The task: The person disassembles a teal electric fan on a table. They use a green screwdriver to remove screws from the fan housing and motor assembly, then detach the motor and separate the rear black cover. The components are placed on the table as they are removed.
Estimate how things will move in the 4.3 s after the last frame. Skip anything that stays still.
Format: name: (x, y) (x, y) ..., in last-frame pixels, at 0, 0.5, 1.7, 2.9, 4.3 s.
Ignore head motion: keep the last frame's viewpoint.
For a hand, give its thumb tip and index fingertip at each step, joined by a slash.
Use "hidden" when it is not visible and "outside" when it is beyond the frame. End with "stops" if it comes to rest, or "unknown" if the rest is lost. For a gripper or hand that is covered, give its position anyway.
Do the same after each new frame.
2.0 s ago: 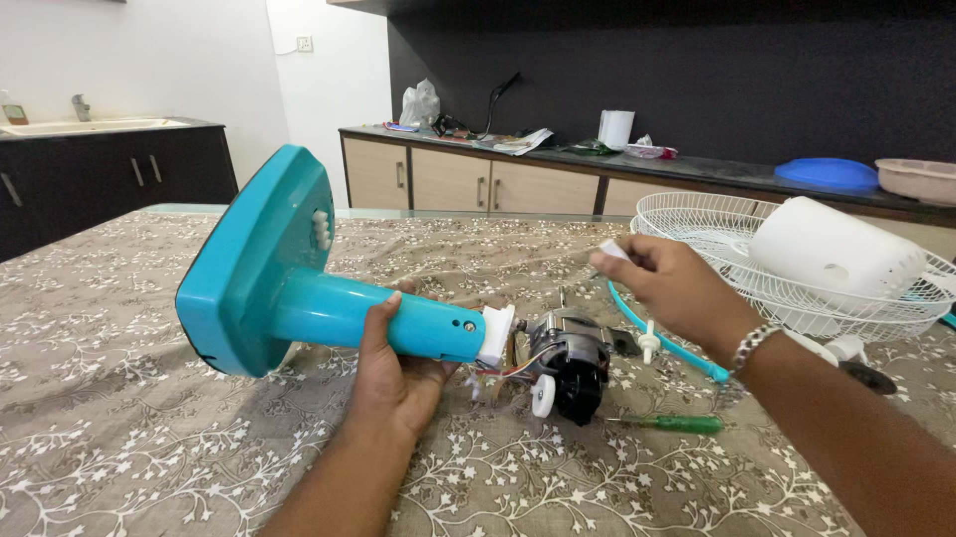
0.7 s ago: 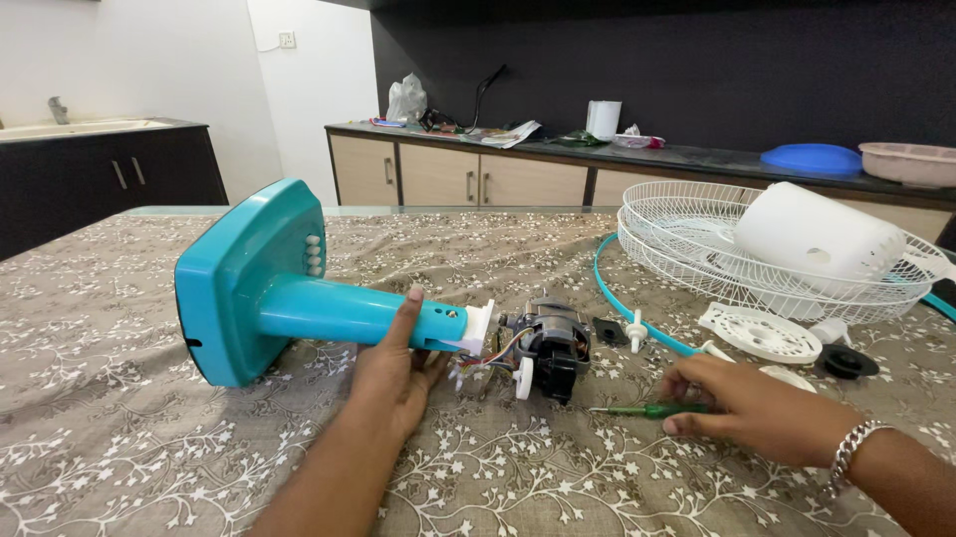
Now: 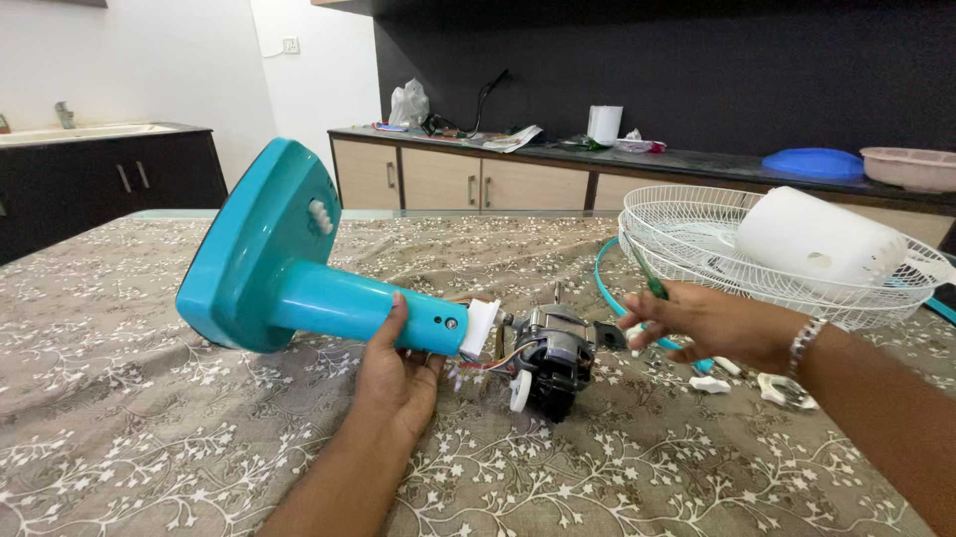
teal fan base and stand: (299, 279) (293, 242) (258, 254) (256, 273) (253, 268)
metal fan motor with black rear cover: (551, 358) (557, 363) (524, 338) (561, 348) (520, 368)
green screwdriver: (650, 277) (603, 251) (601, 393) (610, 473) (513, 269)
left hand: (396, 299)/(404, 307) (398, 289)/(407, 283) (354, 243)/(390, 250) (409, 268)/(388, 271) (430, 285)/(417, 280)
right hand: (641, 294)/(635, 329) (568, 269)/(586, 272) (546, 351)/(586, 370) (582, 467)/(607, 447) (507, 272)/(512, 257)

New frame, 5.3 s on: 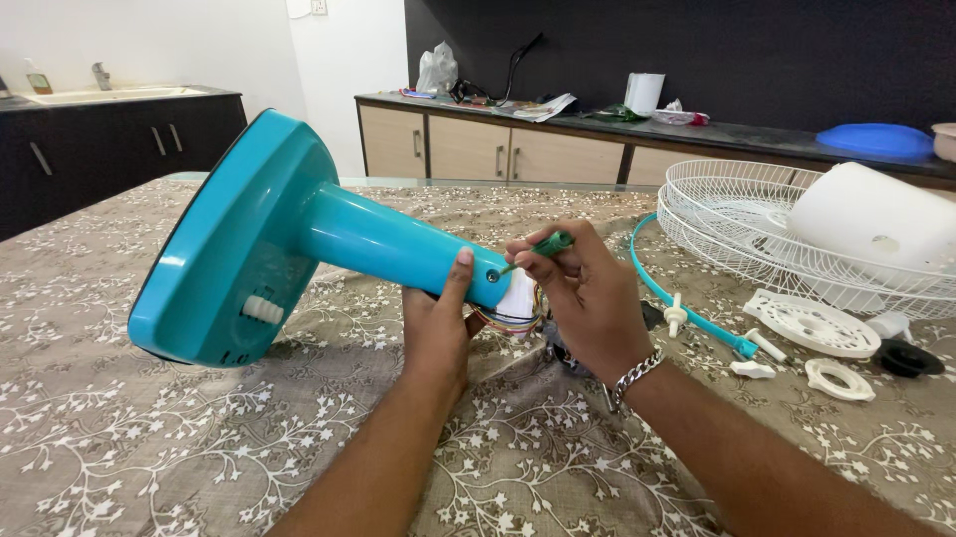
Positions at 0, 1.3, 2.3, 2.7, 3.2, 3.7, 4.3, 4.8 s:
green screwdriver: (541, 251) (514, 241) (533, 249) (531, 263) (508, 259) (513, 243) (520, 243) (516, 235)
right hand: (527, 259)/(536, 241) (497, 241)/(491, 241) (507, 264)/(512, 226) (516, 284)/(497, 220) (511, 257)/(501, 244) (505, 251)/(499, 219) (506, 255)/(500, 212) (506, 246)/(502, 205)

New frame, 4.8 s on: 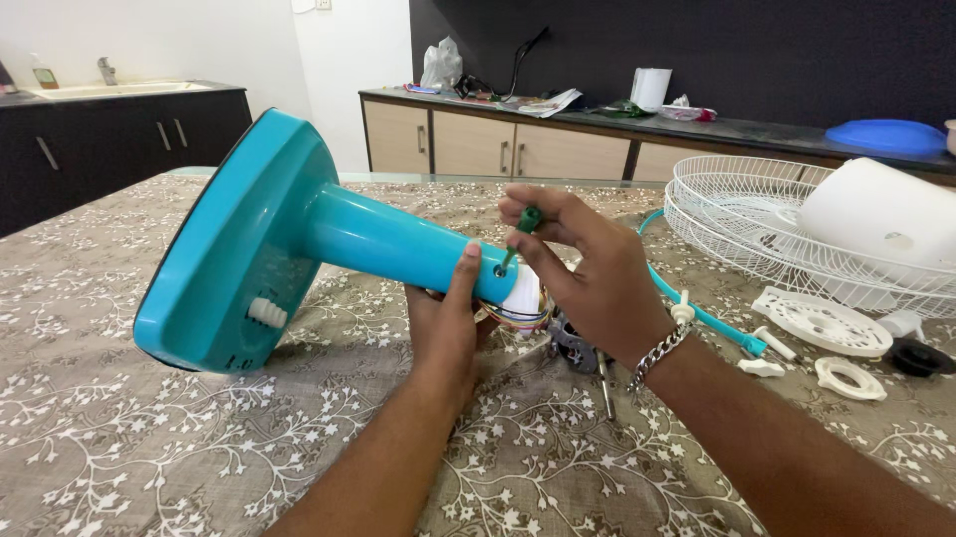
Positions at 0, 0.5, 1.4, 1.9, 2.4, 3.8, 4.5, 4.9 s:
teal fan base and stand: (291, 236) (299, 235) (293, 231) (294, 232) (294, 229) (307, 234) (305, 232) (326, 243)
green screwdriver: (523, 231) (524, 240) (521, 248) (528, 236) (525, 242) (519, 247) (512, 245) (576, 213)
left hand: (473, 251)/(435, 247) (469, 250)/(445, 251) (469, 251)/(453, 246) (473, 251)/(450, 250) (468, 249)/(461, 250) (476, 264)/(475, 265) (478, 263)/(487, 275) (479, 261)/(491, 287)
right hand: (512, 243)/(509, 201) (519, 245)/(508, 210) (503, 266)/(502, 215) (519, 244)/(513, 207) (518, 255)/(512, 217) (519, 257)/(507, 228) (511, 265)/(506, 231) (577, 198)/(569, 192)

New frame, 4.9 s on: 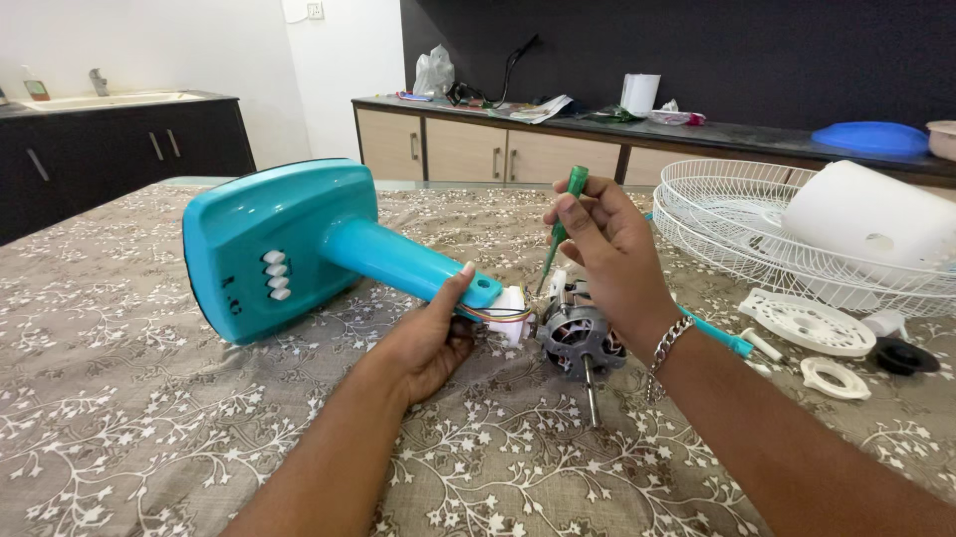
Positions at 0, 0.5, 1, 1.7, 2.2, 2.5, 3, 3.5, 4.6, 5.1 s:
green screwdriver: (563, 219) (596, 220) (563, 234) (501, 266) (476, 275) (482, 273) (487, 239) (551, 203) (522, 267) (592, 234)
long metal bolt: (484, 288) (484, 288) (484, 288) hidden hidden hidden (482, 272) (508, 236) hidden hidden
left hand: (469, 266)/(482, 292) (473, 269)/(477, 295) (470, 269)/(476, 296) (468, 281)/(470, 298) (459, 281)/(465, 300) (463, 282)/(466, 297) (452, 269)/(462, 320) (395, 222)/(431, 241) (406, 212)/(480, 197) (527, 281)/(520, 246)
right hand: (564, 204)/(556, 198) (608, 192)/(585, 189) (532, 240)/(532, 239) (481, 292)/(488, 275) (479, 283)/(489, 272) (477, 292)/(492, 277) (474, 251)/(494, 249) (514, 214)/(508, 239) (499, 283)/(503, 266) (531, 250)/(528, 243)

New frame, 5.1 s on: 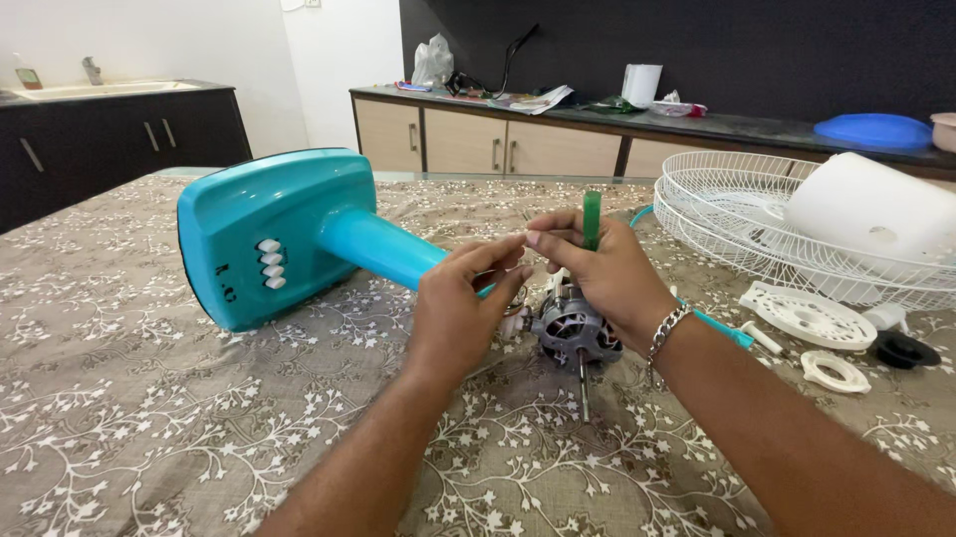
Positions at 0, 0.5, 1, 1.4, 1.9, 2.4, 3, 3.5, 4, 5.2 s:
green screwdriver: (592, 225) (571, 258) (569, 253) (561, 268) (566, 268) (558, 274) (549, 278) (547, 288) (552, 285) (584, 272)
left hand: (526, 273)/(519, 237) (513, 271)/(509, 249) (503, 253)/(496, 245) (495, 254)/(496, 253) (496, 257)/(495, 254) (504, 262)/(500, 247) (499, 268)/(497, 259) (499, 271)/(481, 235) (502, 268)/(489, 235) (511, 276)/(490, 222)
right hand: (531, 241)/(527, 235) (522, 261)/(520, 248) (526, 256)/(522, 252) (521, 270)/(513, 259) (522, 271)/(516, 256) (519, 271)/(519, 258) (520, 284)/(509, 266) (524, 295)/(510, 274) (527, 286)/(527, 273) (541, 258)/(539, 285)

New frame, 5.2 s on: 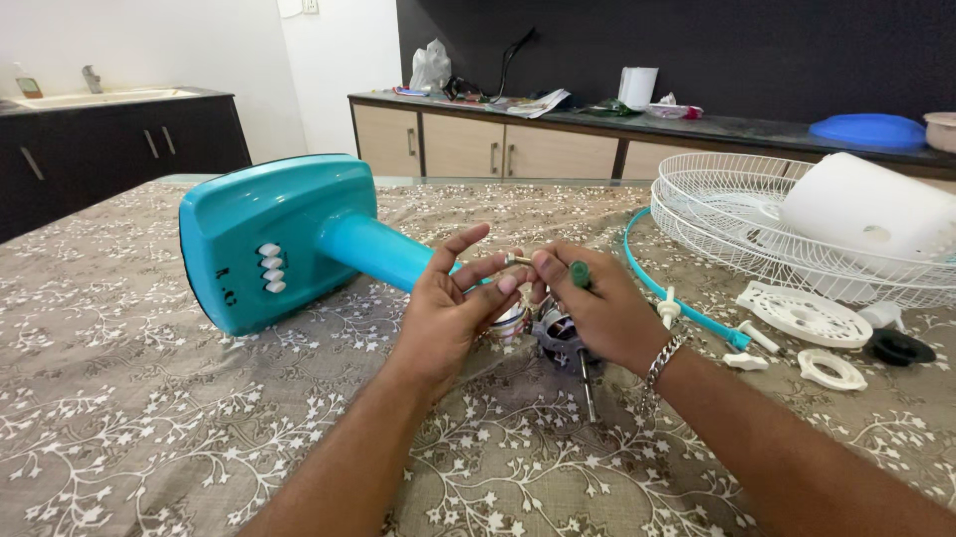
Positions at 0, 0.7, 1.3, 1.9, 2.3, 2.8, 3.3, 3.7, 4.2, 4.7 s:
left hand: (508, 281)/(486, 227) (513, 283)/(496, 236) (510, 286)/(494, 238) (509, 280)/(496, 242) (518, 300)/(503, 242) (497, 273)/(503, 264) (501, 272)/(502, 261) stops
right hand: (537, 263)/(535, 289) (530, 270)/(512, 267) (530, 269)/(516, 273) (532, 268)/(526, 290) (533, 266)/(533, 291) (532, 258)/(545, 249) (517, 285)/(545, 248) (521, 275)/(540, 248) stops

